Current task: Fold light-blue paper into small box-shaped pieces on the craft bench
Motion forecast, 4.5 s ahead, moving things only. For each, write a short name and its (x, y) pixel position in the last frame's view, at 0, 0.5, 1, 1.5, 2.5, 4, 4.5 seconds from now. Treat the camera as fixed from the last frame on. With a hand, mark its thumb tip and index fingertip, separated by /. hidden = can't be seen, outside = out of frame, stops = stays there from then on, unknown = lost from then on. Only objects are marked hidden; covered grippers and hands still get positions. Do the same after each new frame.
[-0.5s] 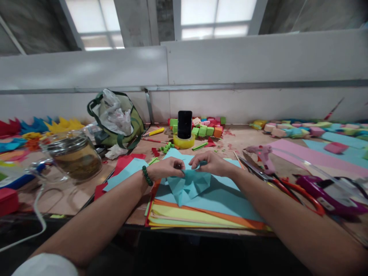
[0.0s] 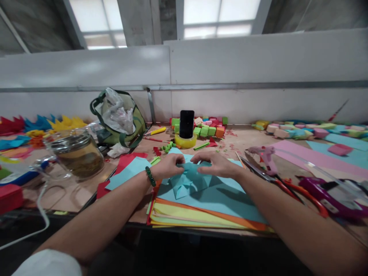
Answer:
creased light-blue origami paper: (189, 179) (191, 173) (193, 179) (189, 189) (195, 170) (191, 168) (194, 170)
right hand: (199, 169)/(192, 166) (201, 162)/(199, 161) (206, 167)/(198, 164) (201, 172)/(185, 161) (193, 157)/(197, 161) (193, 158)/(193, 158) (191, 167)/(188, 160)

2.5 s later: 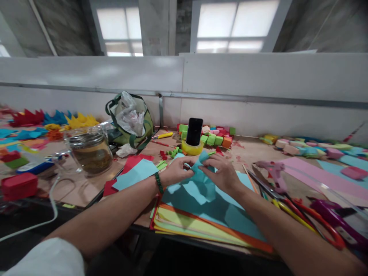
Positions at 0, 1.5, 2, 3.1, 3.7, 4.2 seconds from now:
creased light-blue origami paper: (201, 178) (197, 176) (200, 178) (200, 173) (196, 169) (202, 180)
left hand: (193, 173)/(198, 170) (192, 170)/(193, 171) (196, 175)/(195, 171) (193, 169)/(190, 165) (190, 167)/(190, 166) (196, 174)/(190, 176)
right hand: (200, 165)/(203, 170) (200, 166)/(199, 166) (198, 174)/(195, 167) (201, 172)/(203, 168) (202, 164)/(201, 162) (200, 166)/(200, 166)

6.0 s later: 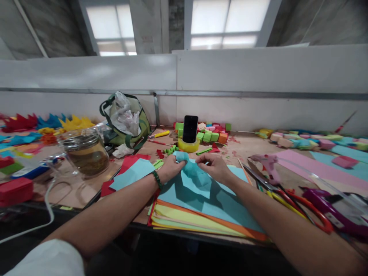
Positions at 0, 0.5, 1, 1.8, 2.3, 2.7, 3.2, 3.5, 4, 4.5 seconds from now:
creased light-blue origami paper: (194, 171) (198, 180) (195, 177) (197, 184) (192, 188) (193, 187) (192, 191) (193, 192) (195, 190) (195, 187)
left hand: (187, 163)/(186, 166) (190, 171)/(189, 171) (187, 168)/(186, 171) (190, 173)/(193, 168) (191, 175)/(188, 178) (189, 174)/(190, 177) (187, 173)/(192, 176) (189, 176)/(191, 175) (191, 174)/(194, 172) (196, 172)/(195, 153)
right hand: (199, 164)/(197, 164) (198, 166)/(194, 163) (197, 165)/(199, 169) (196, 171)/(198, 174) (197, 159)/(197, 161) (197, 172)/(200, 175) (193, 172)/(194, 173) (193, 172)/(194, 174) (197, 171)/(197, 172) (200, 168)/(197, 168)

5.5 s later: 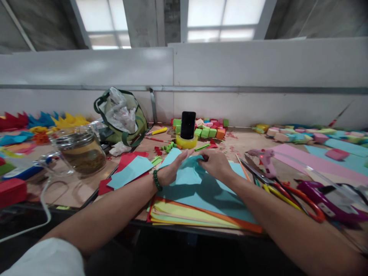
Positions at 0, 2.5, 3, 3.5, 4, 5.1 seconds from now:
creased light-blue origami paper: (190, 169) (193, 148) (195, 148) (203, 140) (201, 141) (201, 170)
right hand: (202, 159)/(200, 159) (200, 153)/(199, 154) (201, 152)/(201, 152) (203, 146)/(204, 153) (199, 148)/(202, 156) (202, 170)/(199, 169)

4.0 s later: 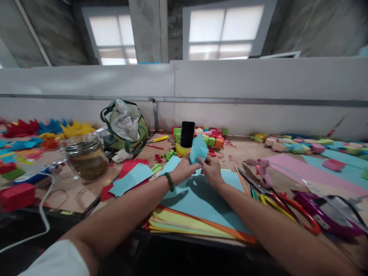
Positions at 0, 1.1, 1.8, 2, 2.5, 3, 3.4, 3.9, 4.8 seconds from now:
creased light-blue origami paper: (198, 150) (199, 179) (196, 176) (197, 169) (200, 170) (200, 171) (201, 177) (199, 173) (197, 170)
left hand: (199, 166)/(196, 158) (189, 175)/(190, 177) (189, 172)/(190, 171) (187, 167)/(190, 166) (190, 171)/(192, 170) (189, 171)/(191, 169) (192, 175)/(191, 174) (194, 173)/(192, 172) (193, 170)/(195, 168)
right hand: (197, 157)/(199, 164) (199, 179)/(196, 177) (206, 177)/(200, 175) (203, 167)/(204, 164) (203, 165)/(201, 163) (205, 163)/(207, 163) (204, 170)/(202, 171) (203, 167)/(198, 160) (202, 164)/(199, 159)

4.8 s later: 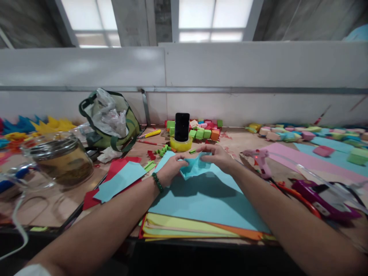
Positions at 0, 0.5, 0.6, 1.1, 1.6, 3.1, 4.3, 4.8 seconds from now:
creased light-blue origami paper: (195, 165) (196, 168) (196, 170) (197, 172) (196, 161) (195, 167) (193, 171) (193, 170)
left hand: (191, 166)/(192, 163) (191, 163)/(191, 164) (191, 164)/(191, 165) (190, 166)/(195, 166) (184, 161)/(187, 161) (189, 164)/(193, 166) (185, 168)/(186, 166) (190, 170)/(196, 164)
right hand: (200, 159)/(197, 153) (200, 166)/(198, 165) (199, 167)/(198, 166) (201, 167)/(196, 162) (209, 160)/(201, 151) (197, 160)/(192, 159) (195, 168)/(191, 169) (197, 167)/(190, 163)

